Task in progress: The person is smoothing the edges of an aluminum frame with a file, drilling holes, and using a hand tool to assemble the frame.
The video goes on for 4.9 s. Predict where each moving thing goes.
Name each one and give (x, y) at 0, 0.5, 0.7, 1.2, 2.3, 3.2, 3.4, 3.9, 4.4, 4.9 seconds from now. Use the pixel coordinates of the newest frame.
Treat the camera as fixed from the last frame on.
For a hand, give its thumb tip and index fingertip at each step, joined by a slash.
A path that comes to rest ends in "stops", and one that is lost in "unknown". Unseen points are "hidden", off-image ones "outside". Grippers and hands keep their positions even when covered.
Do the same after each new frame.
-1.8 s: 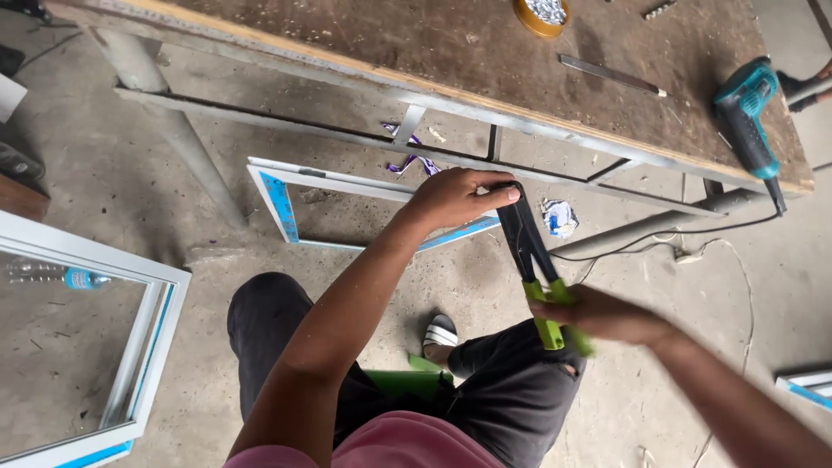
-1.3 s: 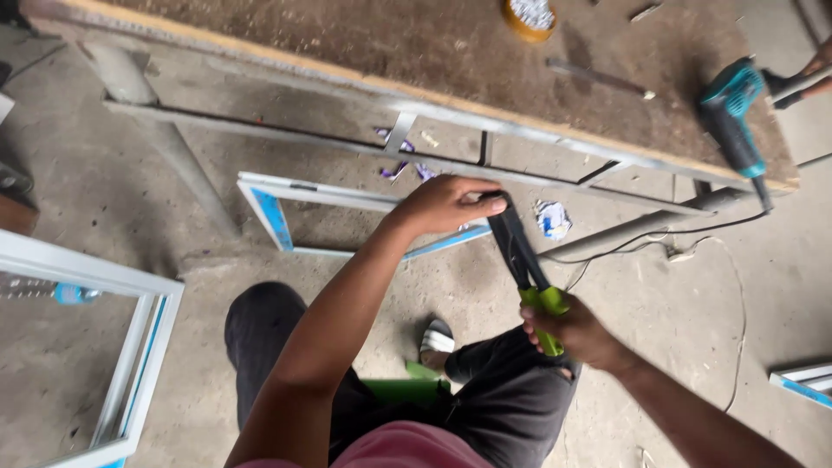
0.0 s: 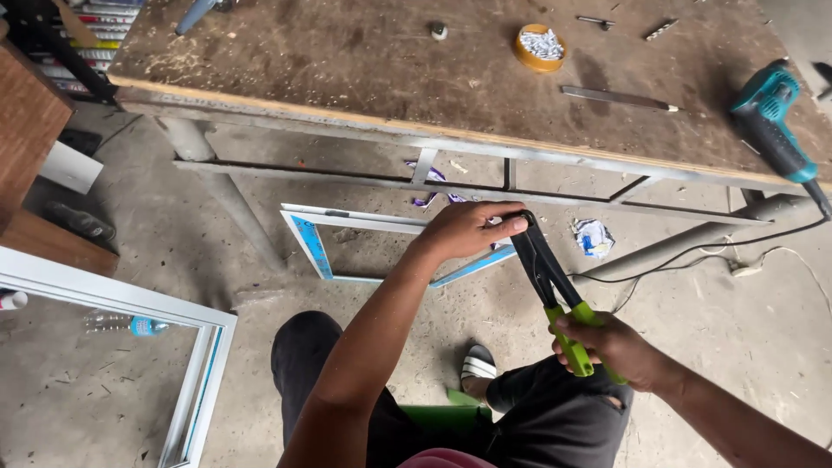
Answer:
hand riveter with green handles: (554, 289) (561, 287) (560, 288) (580, 279) (546, 301) (519, 272) (515, 275) (512, 281) (509, 281) (517, 279)
small white aluminum frame with blue film: (390, 247) (380, 251) (387, 245) (400, 227) stops
left hand: (524, 222)/(523, 208) (521, 227)/(520, 214) (524, 223)/(521, 213) (514, 208)/(521, 203) (525, 154)/(523, 147) (525, 22)/(522, 19) (539, 33)/(547, 40) (511, 52)/(522, 41) (504, 33)/(532, 16) (504, 225)/(510, 219)
right hand: (558, 323)/(556, 337) (587, 312)/(582, 311) (570, 329)/(556, 336) (570, 311)/(567, 330) (525, 303)/(527, 318) (484, 273)/(482, 286) (482, 275)/(482, 289) (481, 278)/(481, 293) (478, 280)/(480, 295) (500, 275)/(496, 302)

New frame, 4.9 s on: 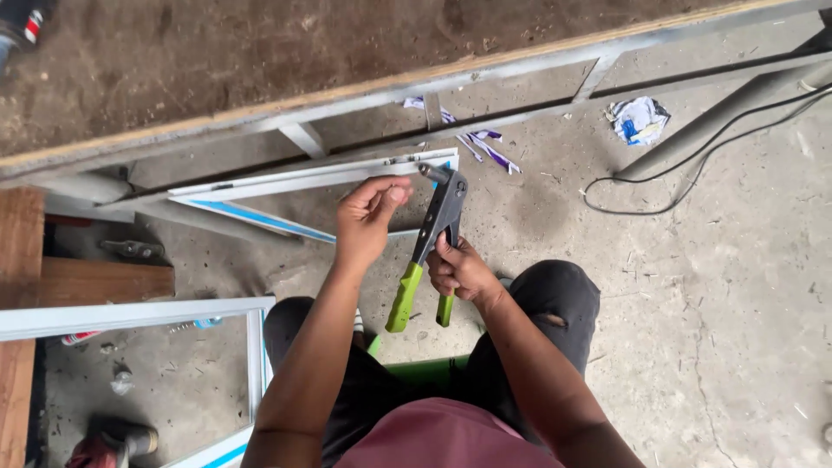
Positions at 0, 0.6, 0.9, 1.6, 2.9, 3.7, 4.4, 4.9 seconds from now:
hand riveter with green handles: (432, 247) (434, 252) (426, 259) (536, 251) outside stops
small white aluminum frame with blue film: (325, 195) (325, 195) (325, 195) (325, 195) (420, 192) outside outside (488, 220)
left hand: (402, 189)/(407, 180) (395, 181)/(397, 172) (411, 191)/(410, 180) (364, 243)/(368, 223) (303, 302)/(262, 276) (740, 358)/(780, 332) (754, 370)/outside (495, 252)/(441, 212)
right hand: (440, 234)/(444, 263) (434, 248)/(436, 273) (434, 250)/(439, 292) (530, 254)/(500, 237) (469, 185)/(484, 147) unknown

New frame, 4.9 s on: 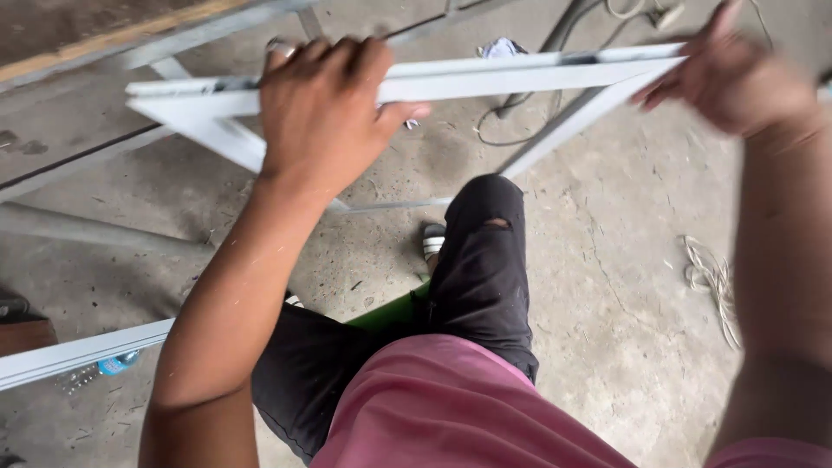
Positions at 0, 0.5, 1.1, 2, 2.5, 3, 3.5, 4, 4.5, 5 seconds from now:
small white aluminum frame with blue film: (410, 117) (205, 188) (244, 251) (261, 270) (236, 245) (226, 189) (193, 184) (207, 164) (220, 179) (228, 215)
flat metal file: outside outside outside outside outside outside outside outside outside (445, 125)
left hand: (427, 117)/(372, 73) (201, 176)/(136, 166) (251, 255)/(214, 258) (235, 286)/(236, 287) (245, 242)/(213, 248) (201, 124)/(172, 145) (182, 126)/(168, 144) (191, 130)/(174, 156) (268, 147)/(241, 129) (309, 179)/(297, 187)
right hand: (681, 50)/(634, 70) (429, 249)/(425, 226) (482, 212)/(489, 180) (476, 197)/(484, 175) (490, 179)/(489, 175) (478, 229)/(475, 230) outside outside outside (464, 149)/(460, 147)

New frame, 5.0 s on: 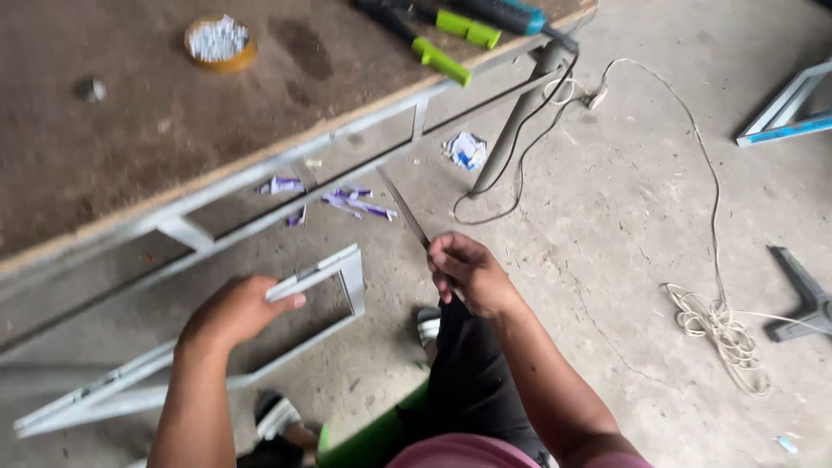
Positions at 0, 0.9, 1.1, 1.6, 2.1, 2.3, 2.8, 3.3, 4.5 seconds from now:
small white aluminum frame with blue film: (221, 348) (221, 359) (222, 354) (217, 360) (219, 354) (215, 353) (214, 363) stops
flat metal file: (419, 231) (281, 299) (272, 292) (278, 280) (296, 279) (282, 284) (283, 292) (280, 285) (262, 300)
left hand: (298, 301)/(287, 308) (316, 303)/(293, 307) (309, 297)/(302, 290) (334, 288)/(303, 297) (330, 300)/(301, 305) (328, 295)/(305, 306) (330, 301)/(304, 309) (331, 304)/(304, 310) (341, 298)/(310, 309)
right hand: (439, 252)/(435, 250) (355, 261)/(331, 274) (353, 251)/(317, 279) (360, 234)/(327, 286) (354, 240)/(321, 295) (338, 249)/(308, 304) (340, 245)/(317, 301) (339, 238)/(306, 295) (334, 250)/(317, 294)

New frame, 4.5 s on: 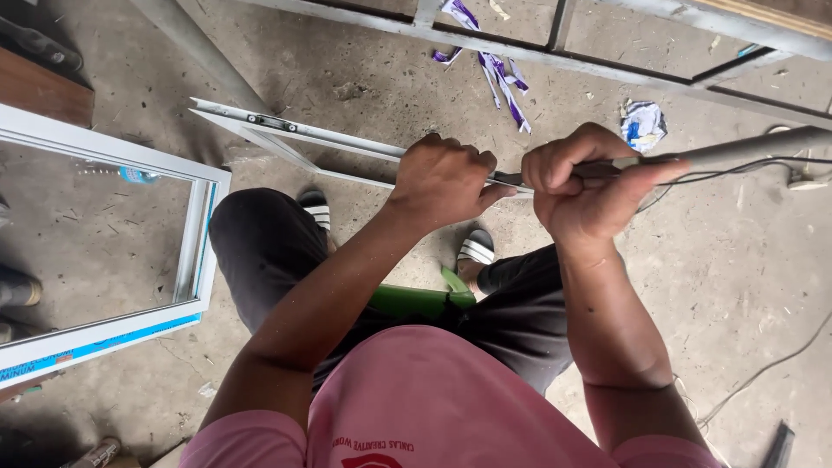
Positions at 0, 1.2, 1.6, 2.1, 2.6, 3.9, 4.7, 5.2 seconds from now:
small white aluminum frame with blue film: (364, 153) (374, 151) (372, 149) (368, 153) (365, 150) (376, 206) (369, 199) (374, 199)
flat metal file: (578, 172) (600, 184) (608, 182) (570, 174) (580, 181) (579, 298) (537, 268) (565, 328)
left hand: (514, 193)/(471, 175) (520, 191)/(477, 174) (522, 188)/(476, 172) (518, 188)/(475, 170) (521, 187)/(477, 169) (484, 274)/(459, 249) (502, 255)/(460, 233) (495, 240)/(460, 234)
right hand: (685, 182)/(567, 193) (724, 203)/(594, 194) (720, 208)/(598, 196) (670, 187)/(556, 192) (683, 189)/(563, 193) (677, 367)/(661, 389) (609, 331)/(603, 348) (530, 264)/(539, 304)

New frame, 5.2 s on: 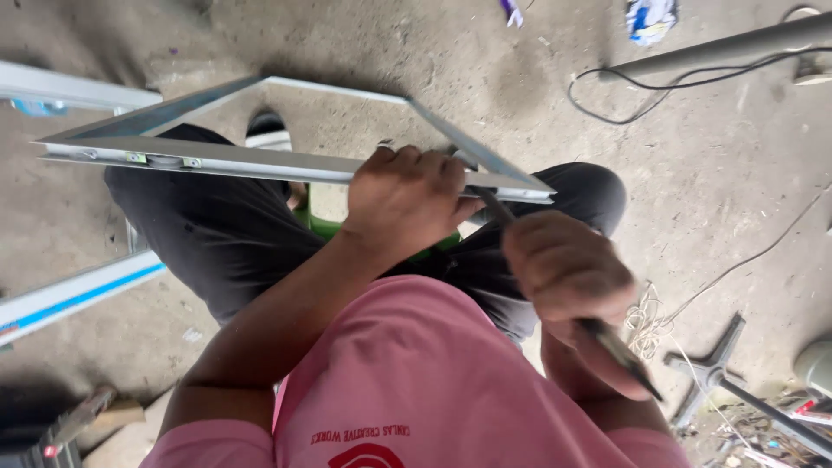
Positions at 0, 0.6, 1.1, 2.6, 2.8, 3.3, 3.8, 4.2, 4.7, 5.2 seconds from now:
small white aluminum frame with blue film: (318, 137) (316, 136) (315, 129) (322, 124) (327, 117) (324, 100) (309, 117) (307, 121) (315, 124) (320, 103)
flat metal file: (559, 279) (586, 270) (566, 251) (608, 288) (594, 269) (535, 208) (523, 202) (528, 203) (537, 215) (580, 299)
left hand: (480, 182)/(435, 176) (492, 203)/(426, 188) (477, 201)/(432, 181) (491, 186)/(437, 159) (492, 183)/(437, 161) (485, 172)/(444, 143) (478, 185)/(443, 153) (481, 188)/(444, 163) (482, 186)/(443, 159) (486, 176)/(434, 153)
right hand: (521, 208)/(530, 250) (693, 388)/(622, 342) (600, 319)/(591, 320) (633, 349)/(642, 357) (643, 355)/(656, 364) (514, 250)/(564, 268) (498, 266)/(549, 266) (507, 259)/(551, 263) (535, 268)/(563, 277) (669, 390)/(668, 392)

